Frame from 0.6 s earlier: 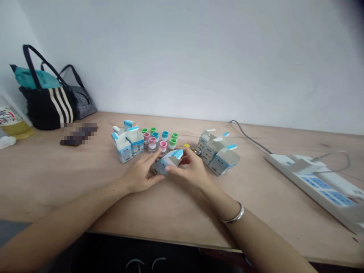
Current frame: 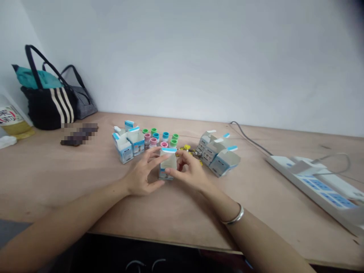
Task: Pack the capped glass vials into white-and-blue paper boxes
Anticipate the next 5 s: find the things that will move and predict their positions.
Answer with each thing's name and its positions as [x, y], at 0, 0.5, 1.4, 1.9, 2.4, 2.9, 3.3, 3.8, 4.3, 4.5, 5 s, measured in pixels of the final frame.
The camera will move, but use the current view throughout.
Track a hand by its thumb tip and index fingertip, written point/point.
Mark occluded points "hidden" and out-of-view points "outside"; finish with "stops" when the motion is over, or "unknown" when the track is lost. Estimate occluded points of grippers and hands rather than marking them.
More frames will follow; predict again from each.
green-capped glass vial: [173, 146] [173, 146] [174, 146] [183, 137] [175, 156] [167, 163] stops
small yellow-and-metal clip: hidden hidden hidden hidden hidden hidden hidden [181, 145] [172, 156] [172, 163] [172, 163]
left hand: [162, 178]/[168, 154] [160, 174]/[167, 159] [161, 173]/[162, 167] [161, 173]/[160, 167] [161, 172]/[160, 166] [160, 171]/[161, 165] [159, 171]/[163, 166] [161, 171]/[166, 163] [160, 172]/[165, 165] [161, 172]/[165, 164] [161, 172]/[157, 152]
right hand: [167, 168]/[171, 153] [175, 158]/[172, 155] [178, 146]/[175, 142] [187, 141]/[189, 139] [176, 159]/[177, 151] [186, 150]/[185, 149] [179, 154]/[177, 155] [184, 144]/[183, 141] [174, 154]/[172, 154] [175, 151]/[176, 150] [173, 154]/[174, 151]

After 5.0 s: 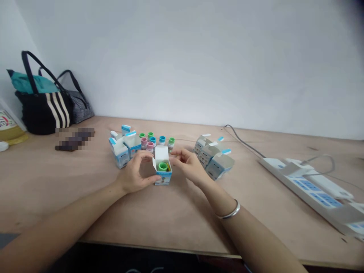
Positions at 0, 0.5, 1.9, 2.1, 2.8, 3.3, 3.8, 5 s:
white-and-blue paper box: [163, 172] [163, 172] hidden [102, 159] [109, 153] stops
white-and-blue paper box: [121, 155] [121, 155] [121, 155] [121, 155] [141, 168] [162, 174] stops
left hand: [157, 176]/[153, 156] [158, 175]/[159, 166] unknown
right hand: [169, 158]/[170, 154] [168, 159]/[166, 155] [163, 167]/[164, 168] [164, 167]/[164, 169] [165, 162]/[165, 161] [167, 159]/[166, 156] [178, 148]/[173, 142] [175, 152]/[174, 152]

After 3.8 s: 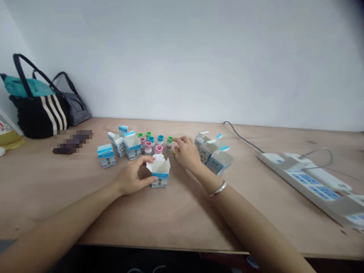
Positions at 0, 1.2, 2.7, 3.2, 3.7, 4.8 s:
white-and-blue paper box: [159, 174] [159, 172] [159, 173] [160, 171] [159, 172] [138, 167]
small yellow-and-metal clip: hidden hidden [162, 157] [164, 167] hidden hidden
left hand: [155, 178]/[152, 162] [155, 177]/[152, 162] [156, 175]/[154, 167] [156, 176]/[153, 158] [155, 175]/[154, 165] [139, 169]/[146, 158]
right hand: [176, 146]/[172, 141] [174, 151]/[172, 151] [165, 161]/[166, 164] [168, 155]/[164, 154] [164, 161]/[165, 158] [160, 178]/[157, 162]

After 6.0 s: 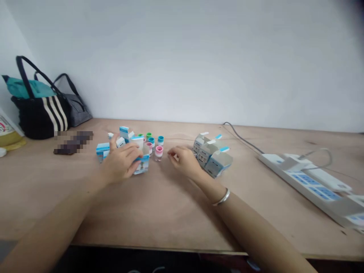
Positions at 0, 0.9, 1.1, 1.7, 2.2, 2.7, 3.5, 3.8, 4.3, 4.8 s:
white-and-blue paper box: [140, 159] [161, 174] stops
blue-capped glass vial: [160, 141] [176, 134] [164, 156] [163, 165] [161, 170] stops
small yellow-and-metal clip: hidden hidden hidden hidden hidden [183, 154] [166, 158] [164, 165] [168, 172] hidden
left hand: [139, 160]/[142, 158] [160, 176]/[157, 176] [160, 177]/[159, 174] [158, 180]/[156, 175] [157, 179]/[157, 174] [158, 179]/[157, 175] [157, 179]/[161, 170] [158, 179]/[161, 170] [157, 179]/[157, 165] [156, 176]/[155, 165]
right hand: [171, 155]/[167, 155] [179, 137]/[181, 136] [173, 155]/[176, 154] [162, 168]/[165, 161] [182, 151]/[181, 154] [186, 157]/[185, 156] [173, 157]/[175, 160] [169, 161]/[170, 165] [172, 157]/[172, 155] [167, 163]/[166, 153]

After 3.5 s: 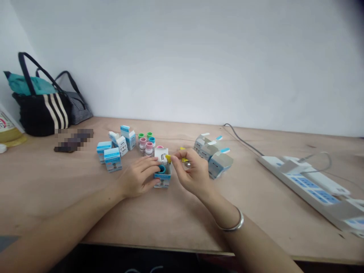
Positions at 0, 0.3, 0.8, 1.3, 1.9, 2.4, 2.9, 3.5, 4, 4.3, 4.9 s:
white-and-blue paper box: [163, 175] [162, 176] [164, 175] [163, 175] [163, 175] [162, 176] [146, 163] [122, 158] stops
white-and-blue paper box: [119, 143] [119, 143] [119, 143] [119, 143] [119, 143] [119, 143] [119, 143] [119, 143] [115, 133] [159, 160] [161, 171]
small yellow-and-metal clip: [167, 158] [164, 165] [168, 172] hidden hidden hidden hidden hidden hidden hidden hidden
left hand: [158, 179]/[161, 170] [158, 179]/[161, 170] [157, 179]/[157, 165] [157, 176]/[155, 165] [156, 177]/[156, 172] [157, 179]/[161, 172] [146, 166]/[151, 154] [129, 153]/[123, 139] [123, 138]/[115, 125] [150, 157]/[147, 147] [156, 175]/[162, 162]
right hand: [174, 157]/[175, 160] [169, 161]/[171, 165] [172, 157]/[173, 155] [167, 163]/[167, 153] [165, 170]/[167, 167] [164, 179]/[163, 174] [164, 177]/[162, 169] [162, 182]/[162, 174] [162, 177]/[161, 170] [165, 172]/[168, 146] [161, 179]/[162, 166]

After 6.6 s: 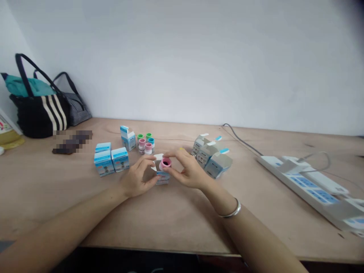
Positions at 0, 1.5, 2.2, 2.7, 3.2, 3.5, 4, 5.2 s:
small yellow-and-metal clip: hidden [162, 155] [162, 154] [164, 155] [165, 154] [162, 156] [164, 162] hidden
left hand: [157, 175]/[155, 166] [153, 170]/[158, 163] [153, 171]/[157, 163] [154, 171]/[158, 163] [154, 172]/[159, 164] [155, 171]/[159, 163] [156, 172]/[158, 157] [157, 174]/[154, 160]
right hand: [166, 166]/[164, 158] [168, 152]/[168, 154] [165, 154]/[166, 155] [165, 155]/[168, 160] [166, 154]/[169, 159] [166, 156]/[167, 160] [167, 150]/[171, 154] [163, 167]/[164, 165]

